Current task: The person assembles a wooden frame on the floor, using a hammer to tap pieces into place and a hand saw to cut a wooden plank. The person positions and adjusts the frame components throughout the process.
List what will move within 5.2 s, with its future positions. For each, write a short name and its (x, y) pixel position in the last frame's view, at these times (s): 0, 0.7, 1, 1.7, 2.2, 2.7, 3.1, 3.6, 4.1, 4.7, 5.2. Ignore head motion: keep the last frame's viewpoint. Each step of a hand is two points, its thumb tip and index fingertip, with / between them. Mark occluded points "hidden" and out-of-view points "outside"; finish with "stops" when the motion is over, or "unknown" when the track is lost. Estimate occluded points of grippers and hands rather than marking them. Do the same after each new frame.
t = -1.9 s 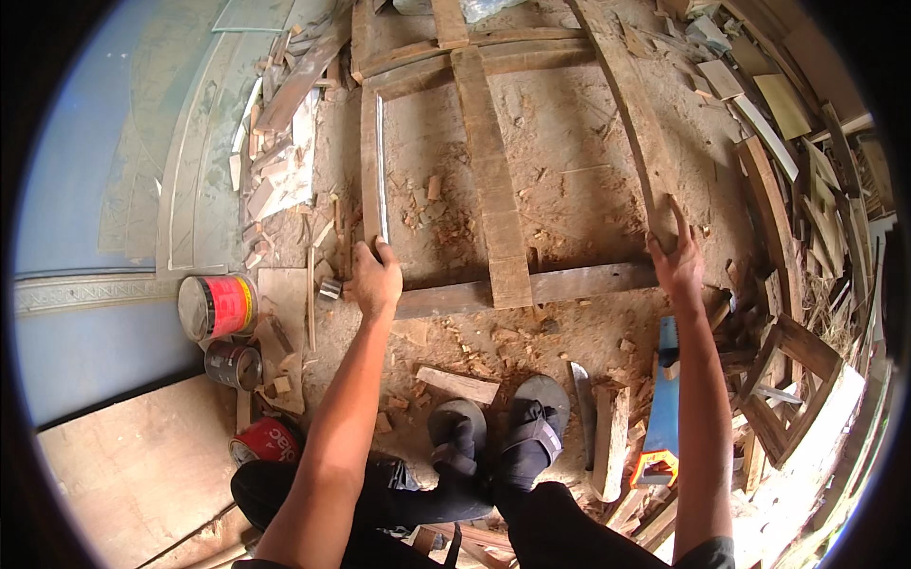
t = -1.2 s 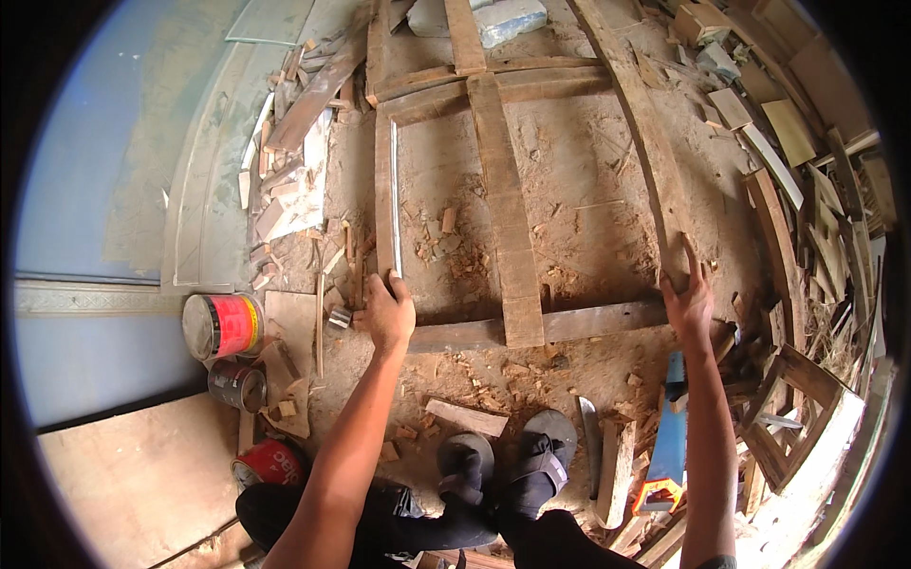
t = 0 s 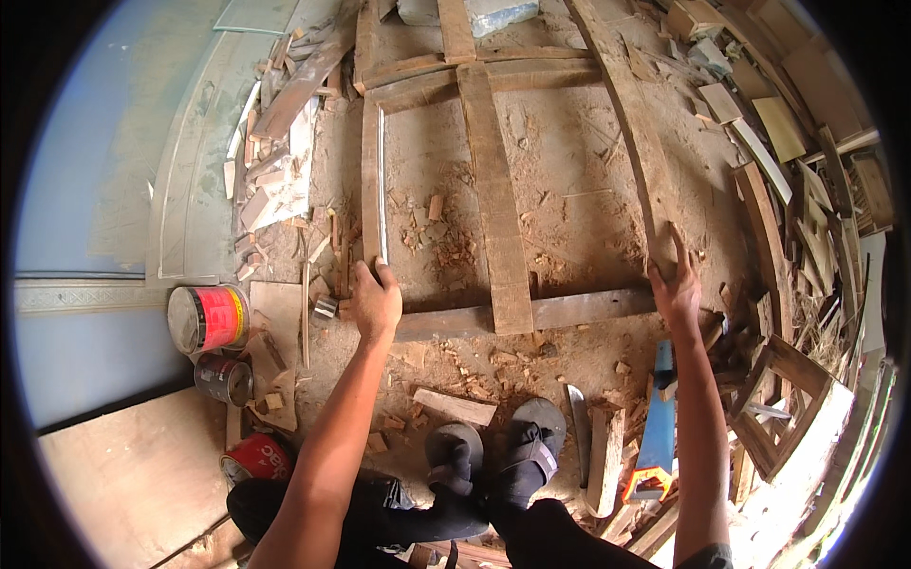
right hand: (655, 266)/(677, 226) (657, 265)/(678, 225) (657, 267)/(679, 226) (658, 264)/(679, 224) (554, 307)/(592, 266) (511, 365)/(536, 322) (499, 337)/(545, 281) (511, 341)/(539, 280) (531, 326)/(543, 280) stops

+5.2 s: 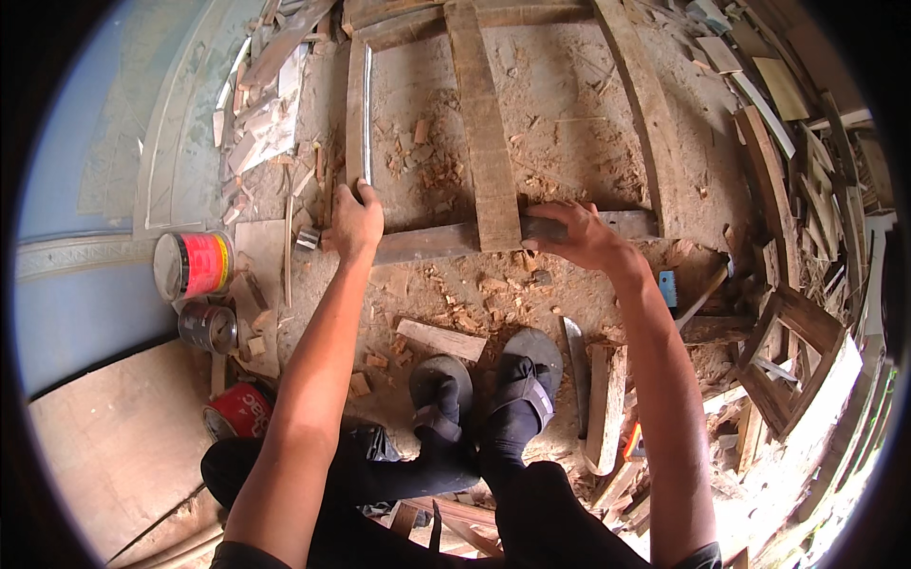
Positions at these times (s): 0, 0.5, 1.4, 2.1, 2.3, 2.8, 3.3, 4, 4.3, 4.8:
claw hammer with wooden handle: (705, 296) (705, 296) (705, 296) (705, 296) (705, 296) (705, 296) (723, 295) (572, 287) stops
left hand: (363, 181)/(349, 194) (363, 181)/(351, 194) (362, 181)/(351, 195) (364, 179)/(352, 194) (357, 178)/(343, 188) (438, 210)/(423, 192) (471, 149)/(464, 177) (480, 139)/(469, 172) stops
right hand: (524, 249)/(531, 211) (525, 250)/(536, 211) (529, 247)/(539, 211) (618, 222)/(605, 220) (637, 303)/(621, 315) (671, 348)/(671, 349) (713, 302)/(708, 311) (573, 310)/(548, 321) (569, 320)/(547, 334) (564, 322)/(540, 334)

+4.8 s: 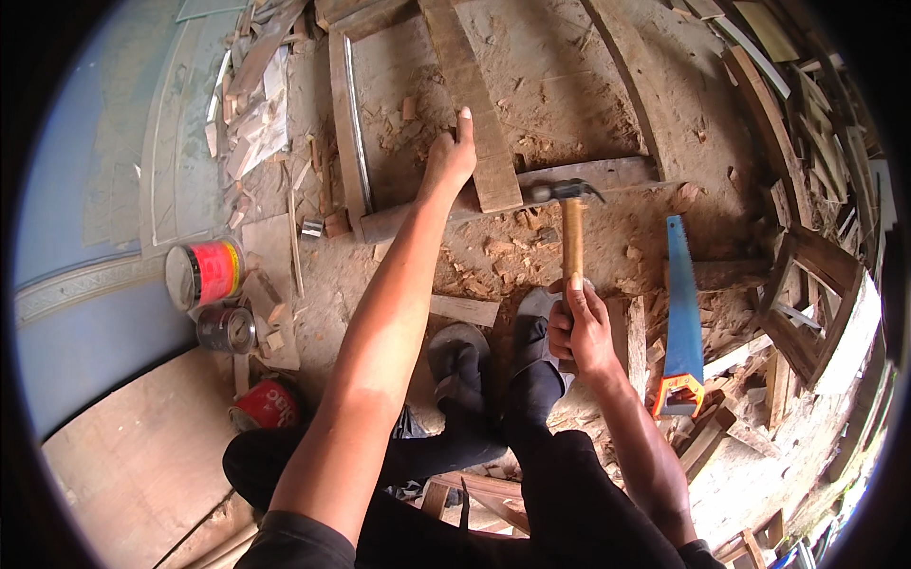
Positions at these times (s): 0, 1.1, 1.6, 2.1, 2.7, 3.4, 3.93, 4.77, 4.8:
claw hammer with wooden handle: (572, 245) (598, 236) (574, 251) (558, 245) (508, 255) (619, 258) (604, 276) stops
short wide wooden plank: (473, 94) (472, 97) (472, 98) (467, 99) (451, 89) (464, 96) stops
left hand: (466, 108)/(460, 148) (466, 108)/(462, 145) (468, 104)/(457, 120) (467, 101)/(461, 143) (459, 99)/(450, 132) (460, 144)/(451, 163) (443, 200)/(433, 197) (464, 234)/(436, 183) (462, 234)/(436, 184)
right hand: (575, 278)/(552, 292) (587, 276)/(575, 297) (570, 295)/(575, 303) (545, 293)/(562, 289) (532, 310)/(546, 306) (620, 305)/(630, 290) (587, 373)/(599, 350) (601, 428)/(623, 405) (600, 431)/(621, 410)

